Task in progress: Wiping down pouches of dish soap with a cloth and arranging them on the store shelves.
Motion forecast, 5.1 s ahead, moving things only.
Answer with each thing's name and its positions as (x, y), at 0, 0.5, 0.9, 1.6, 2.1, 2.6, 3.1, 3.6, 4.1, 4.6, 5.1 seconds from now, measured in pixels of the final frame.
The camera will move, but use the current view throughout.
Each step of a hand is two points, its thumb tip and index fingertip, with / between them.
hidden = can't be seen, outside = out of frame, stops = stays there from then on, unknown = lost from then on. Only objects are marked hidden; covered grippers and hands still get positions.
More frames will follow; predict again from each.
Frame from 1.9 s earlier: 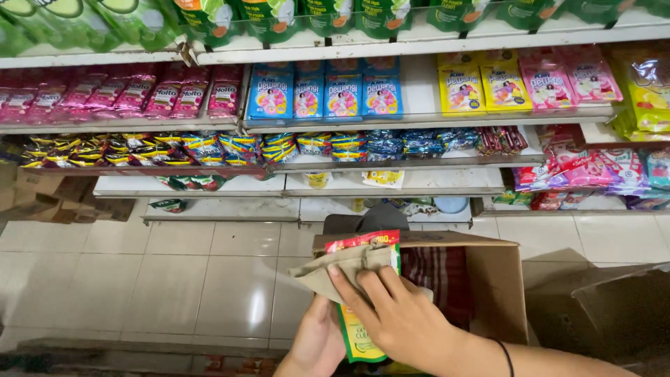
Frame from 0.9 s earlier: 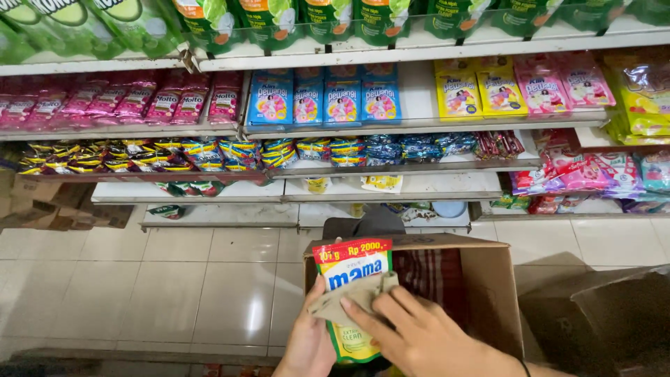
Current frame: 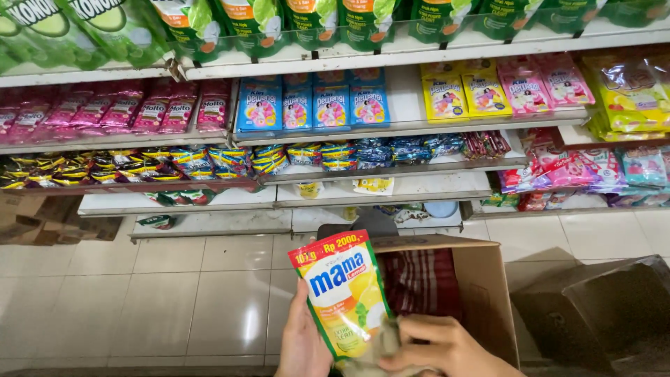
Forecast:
yellow-green Mama Lemon dish soap pouch: (344, 296) (357, 302) (358, 308) (347, 297) (374, 293) (350, 304) (358, 277) (346, 291) (337, 309) (350, 300) (336, 308)
beige cloth: (379, 353) (409, 328) (431, 311) (381, 310) (338, 309) (393, 248) (331, 310) (366, 343) (349, 298) (354, 295) (358, 292)
left hand: (299, 282)/(327, 258) (308, 283)/(336, 265) (340, 284)/(338, 251) (292, 309)/(334, 261) (315, 286)/(348, 260) (301, 284)/(331, 255) (308, 276)/(333, 245) (305, 269)/(329, 237) (310, 273)/(338, 246) (302, 272)/(329, 241) (302, 277)/(329, 247)
right hand: (419, 376)/(397, 360) (374, 356)/(375, 308) (410, 338)/(408, 325) unknown

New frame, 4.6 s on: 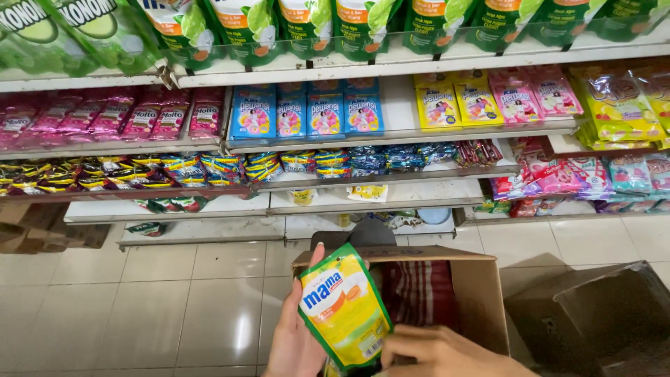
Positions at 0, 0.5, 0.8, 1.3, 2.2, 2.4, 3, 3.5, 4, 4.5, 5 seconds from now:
yellow-green Mama Lemon dish soap pouch: (345, 308) (331, 316) (330, 304) (310, 287) (308, 292) (314, 275) (321, 279) (319, 218) (323, 182) (313, 191) (304, 222)
beige cloth: (350, 303) (354, 300) (371, 333) (348, 362) (394, 285) (357, 306) (355, 221) (344, 242) (420, 194) (409, 116) (416, 104)
left hand: (297, 280)/(324, 247) (296, 285)/(324, 253) (284, 286)/(310, 250) (320, 295)/(327, 266) (321, 292)/(330, 274) (308, 286)/(337, 270) (296, 281)/(319, 263) (294, 222)/(334, 208) (289, 168)/(326, 154) (282, 182)/(316, 166) (270, 219)/(302, 195)
right hand: outside/(401, 376) (374, 327)/(348, 307) (389, 356)/(376, 339) outside/(358, 363) (403, 326)/(384, 304) (380, 350)/(353, 336) (367, 257)/(348, 243) (366, 283)/(340, 267) (422, 203)/(416, 191) (415, 124)/(414, 108) (387, 122)/(387, 105)

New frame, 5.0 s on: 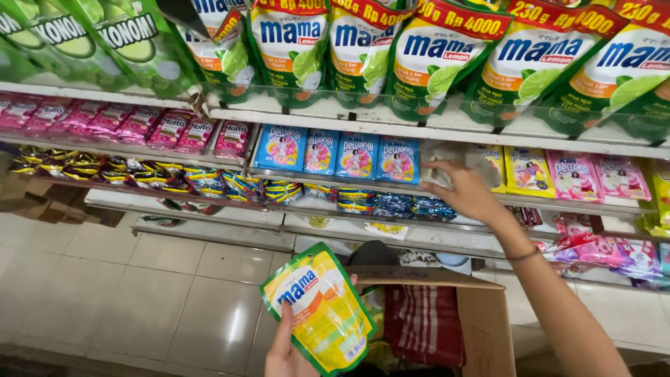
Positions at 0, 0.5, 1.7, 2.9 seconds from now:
yellow-green Mama Lemon dish soap pouch: (318, 309) (345, 355) outside outside
red and white striped cloth: (423, 324) (423, 324) (423, 324) (425, 340)
black handheld barcode scanner: (381, 342) (381, 342) outside outside
left hand: (281, 303)/(321, 271) (311, 346)/(353, 319) outside/(363, 370) outside
right hand: (426, 188)/(428, 167) outside outside outside/(456, 373)

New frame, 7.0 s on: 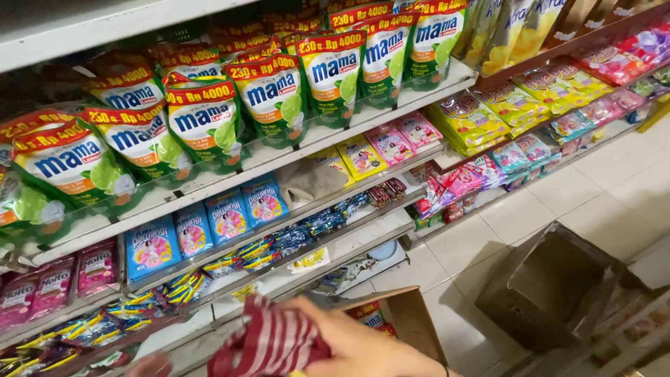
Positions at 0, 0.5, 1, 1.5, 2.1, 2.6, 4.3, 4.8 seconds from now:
yellow-green Mama Lemon dish soap pouch: hidden hidden (374, 316) (369, 337) (378, 334) (383, 332) hidden hidden
red and white striped cloth: (272, 340) (381, 268) (419, 258) (380, 288) (425, 331) (447, 310) (368, 296) (400, 277)
left hand: (170, 365)/(189, 347) (371, 315)/(387, 300) (386, 354)/(387, 311) (402, 325)/(401, 295) (345, 326)/(350, 300) (375, 329)/(373, 290) unknown
right hand: (304, 369)/(272, 314) (387, 319)/(410, 261) (410, 297)/(431, 249) (380, 291)/(387, 273) (397, 323)/(417, 294) (401, 319)/(423, 297) (351, 309)/(368, 275) (352, 308)/(369, 277)

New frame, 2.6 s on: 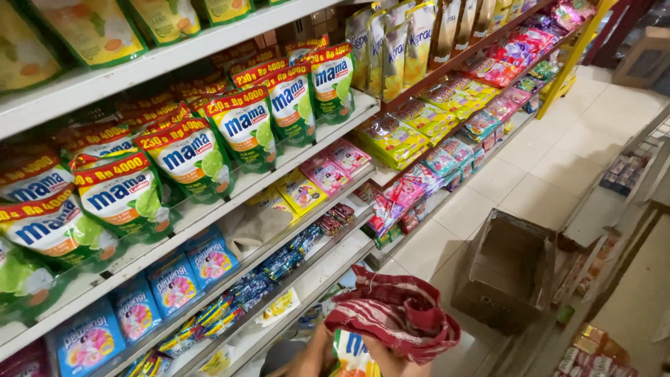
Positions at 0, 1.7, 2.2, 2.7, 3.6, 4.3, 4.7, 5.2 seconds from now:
yellow-green Mama Lemon dish soap pouch: (354, 354) hidden hidden hidden (277, 374) outside outside outside
red and white striped cloth: (395, 312) (326, 321) (344, 294) (343, 303) (376, 285) outside outside outside
right hand: (364, 335)/(378, 307) (316, 340)/(324, 301) (311, 339)/(321, 303) (342, 331)/(356, 283) (396, 296)/(396, 289) outside outside outside

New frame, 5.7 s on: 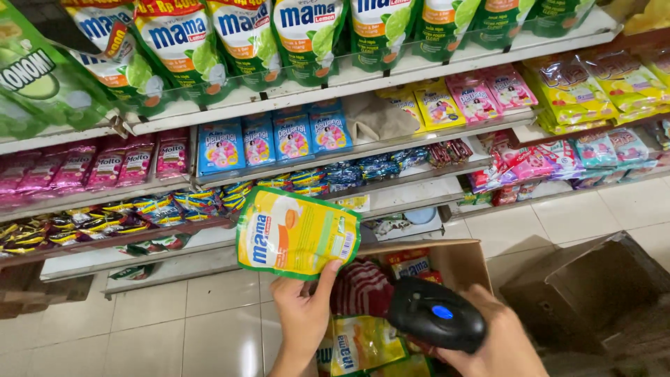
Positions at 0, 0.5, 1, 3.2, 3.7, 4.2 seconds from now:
yellow-green Mama Lemon dish soap pouch: (297, 235) (300, 233) (266, 235) hidden hidden (321, 20)
black handheld barcode scanner: (437, 314) (480, 332) (444, 324) hidden hidden hidden
left hand: (336, 264)/(329, 256) (339, 261)/(332, 252) (303, 261)/(297, 254) unknown
right hand: (439, 350)/(440, 306) (495, 338)/(500, 302) (467, 328)/(471, 296) unknown

